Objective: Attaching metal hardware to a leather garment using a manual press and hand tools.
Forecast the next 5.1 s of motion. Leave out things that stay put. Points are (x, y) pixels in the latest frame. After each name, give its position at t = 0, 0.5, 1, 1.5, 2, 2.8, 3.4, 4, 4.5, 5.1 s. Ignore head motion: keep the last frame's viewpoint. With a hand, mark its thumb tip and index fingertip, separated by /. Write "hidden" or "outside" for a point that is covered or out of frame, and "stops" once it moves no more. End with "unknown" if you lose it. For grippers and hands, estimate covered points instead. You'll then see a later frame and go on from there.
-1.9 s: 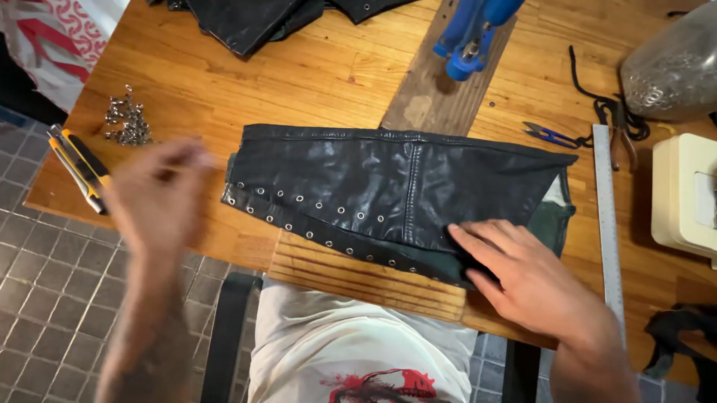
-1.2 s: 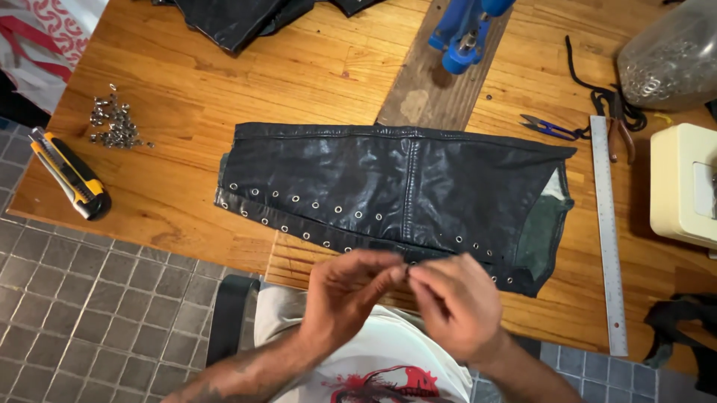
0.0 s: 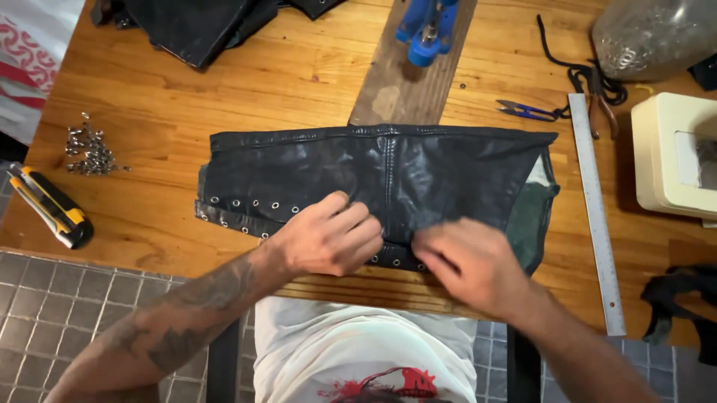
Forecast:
black leather garment panel with green lining: (384, 193) (381, 190) (383, 190) (384, 189) (385, 192) (394, 158) (395, 148) (395, 152) (397, 153) (399, 145)
left hand: (370, 240)/(367, 238) (364, 248)/(357, 246) (363, 241)/(358, 240) (359, 229)/(352, 230) (386, 200)/(381, 194) (435, 51)/(406, 44) (431, 38)/(400, 12) (428, 34)/(441, 8) (427, 32)/(427, 1) (441, 38)/(443, 9)
right hand: (417, 250)/(421, 247) (393, 213)/(387, 211) (387, 218)/(387, 217) (381, 234)/(385, 218) (392, 207)/(387, 194) (446, 43)/(448, 51) (446, 30)/(451, 24) (443, 31)/(431, 40) (446, 33)/(437, 47) (442, 28)/(456, 29)

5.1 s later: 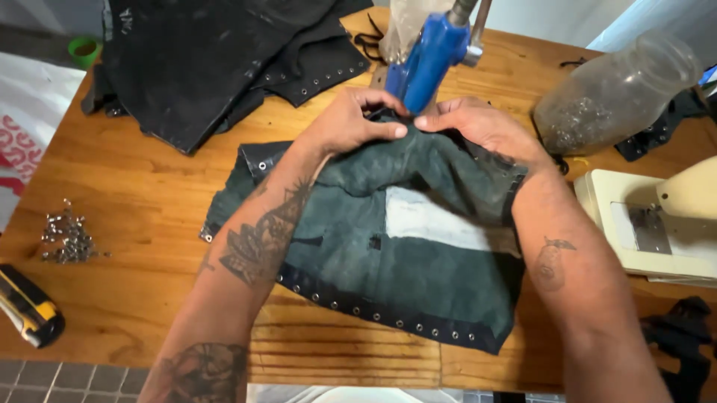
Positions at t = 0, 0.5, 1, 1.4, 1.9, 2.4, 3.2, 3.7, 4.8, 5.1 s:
black leather garment panel with green lining: (378, 222) (378, 224) (379, 224) (377, 225) (378, 227) (378, 228) (370, 263) (360, 269) (360, 265) (344, 257)
blue-handled press lever: (482, 17) (488, 6) outside (657, 109) (620, 63) (422, 86) stops
small silver eyelet: hidden hidden hidden hidden hidden hidden (367, 266) (349, 290) hidden hidden
left hand: (409, 133)/(409, 110) (406, 135)/(408, 112) (405, 134)/(404, 111) (403, 134)/(401, 116) (404, 132)/(400, 114) (412, 137)/(409, 92) (358, 280)/(341, 274) (316, 286)/(315, 283) (364, 298)/(368, 287) (366, 295)/(360, 299)
right hand: (410, 128)/(421, 128) (429, 40)/(430, 52) outside (570, 72)/(523, 92) outside (475, 2)/(461, 8) (414, 299)/(401, 281) (398, 319)/(390, 309) (395, 305)/(398, 310) (361, 267)/(364, 273)

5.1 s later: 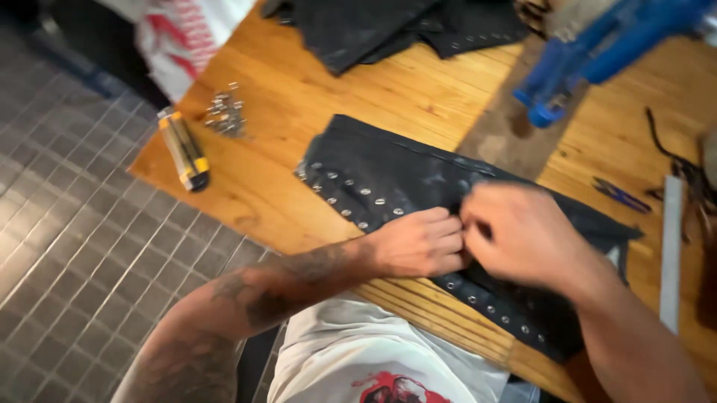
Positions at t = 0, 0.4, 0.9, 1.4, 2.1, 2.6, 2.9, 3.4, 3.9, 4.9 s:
black leather garment panel with green lining: (454, 213) (481, 214) (487, 207) (465, 218) (480, 234) (473, 234) (471, 234) (478, 234) stops
small silver eyelet: hidden hidden (242, 85) hidden hidden (476, 257) (471, 255) hidden hidden hidden
left hand: (464, 255)/(455, 258) (456, 249)/(448, 257) (439, 229)/(431, 235) (467, 259)/(466, 255) (481, 271)/(464, 266) (475, 277)/(459, 268) (477, 275)/(465, 265) (492, 260)/(493, 250) (484, 263)/(486, 252) (489, 247)/(487, 241)
right hand: (475, 225)/(474, 233) (261, 97)/(258, 91) (239, 83)/(243, 88) (441, 144)/(439, 141) (483, 257)/(484, 258) (477, 257)/(482, 260) (471, 259)/(475, 254) (482, 246)/(499, 244) (492, 248)/(501, 251) (499, 256)/(494, 246)

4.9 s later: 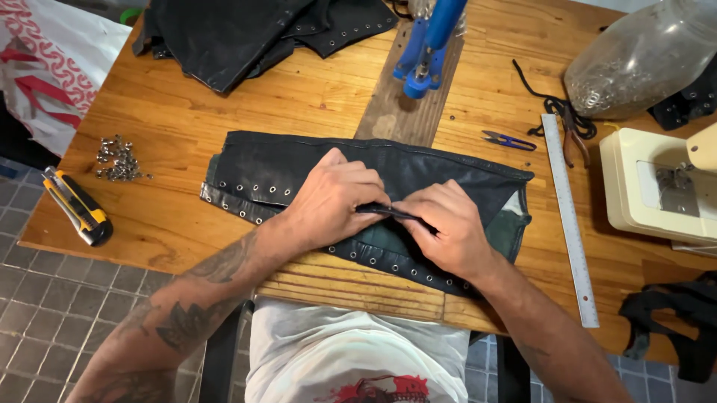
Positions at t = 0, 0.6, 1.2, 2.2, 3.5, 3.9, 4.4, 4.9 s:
black leather garment panel with green lining: (375, 207) (378, 209) (376, 206) (377, 197) (384, 182) (383, 187) (383, 187) (384, 178)
left hand: (389, 211)/(385, 206) (391, 178)/(394, 178) (393, 205)/(391, 190) (371, 222)/(361, 227) (421, 108)/(413, 100) (412, 132)/(412, 123) (408, 135)/(409, 125) (413, 106)/(410, 97)
right hand: (399, 217)/(392, 209) (409, 179)/(407, 178) (405, 204)/(406, 191) (398, 229)/(393, 221) (424, 104)/(427, 96) (426, 71)/(434, 58) (444, 74)/(446, 70) (427, 97)/(427, 82)

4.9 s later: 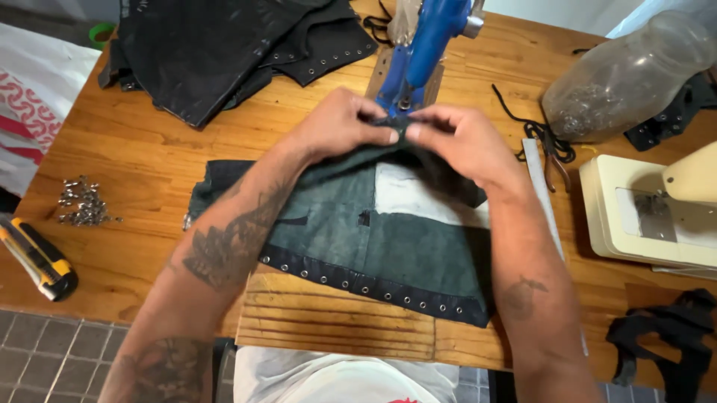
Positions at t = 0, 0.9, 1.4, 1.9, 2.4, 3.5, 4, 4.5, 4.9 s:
blue-handled press lever: (478, 6) (478, 6) (478, 6) (478, 6) (478, 6) hidden hidden (434, 46) (421, 64)
left hand: (393, 140)/(390, 130) (400, 111)/(382, 78) (402, 107)/(403, 72) (402, 105)/(407, 95) (407, 109)/(407, 89) (402, 107)/(401, 91) (403, 107)/(402, 90) (402, 109)/(401, 86) (400, 118)/(397, 85)
right hand: (407, 133)/(407, 116) (411, 104)/(417, 97) (411, 98)/(413, 94) (415, 107)/(409, 95) (487, 17)/(487, 19) unknown

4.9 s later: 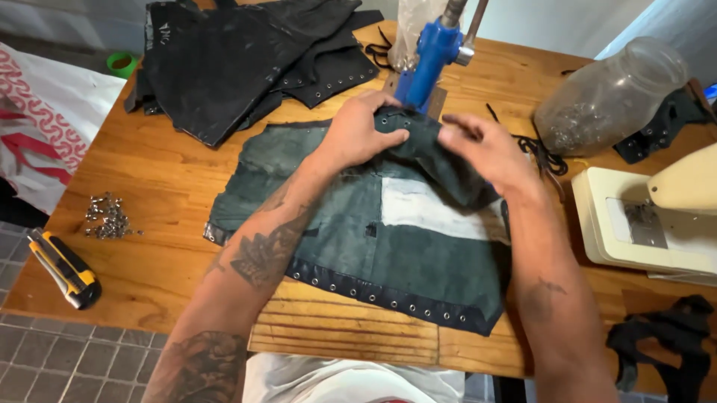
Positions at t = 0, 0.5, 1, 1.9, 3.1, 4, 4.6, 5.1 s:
black leather garment panel with green lining: (373, 218) (380, 246) (376, 239) stops
blue thread snips: hidden (489, 180) (489, 180) (489, 180) (489, 180) (485, 167) (407, 237) (406, 240)
small silver eyelet: hidden (390, 229) (386, 244) (383, 251) hidden (384, 240) stops
left hand: (405, 136)/(402, 107) (383, 232)/(376, 233) (380, 253)/(369, 254) (374, 266)/(371, 261) (381, 258)/(379, 258) (375, 256)/(376, 251) (374, 245)/(374, 243) (375, 248)/(375, 245)
right hand: (436, 133)/(441, 121) (432, 274)/(418, 253) (394, 253)/(391, 247) (390, 245)/(391, 247) (390, 249)/(395, 249) (481, 173)/(488, 160) (412, 243)/(407, 226) (407, 241)/(408, 236)

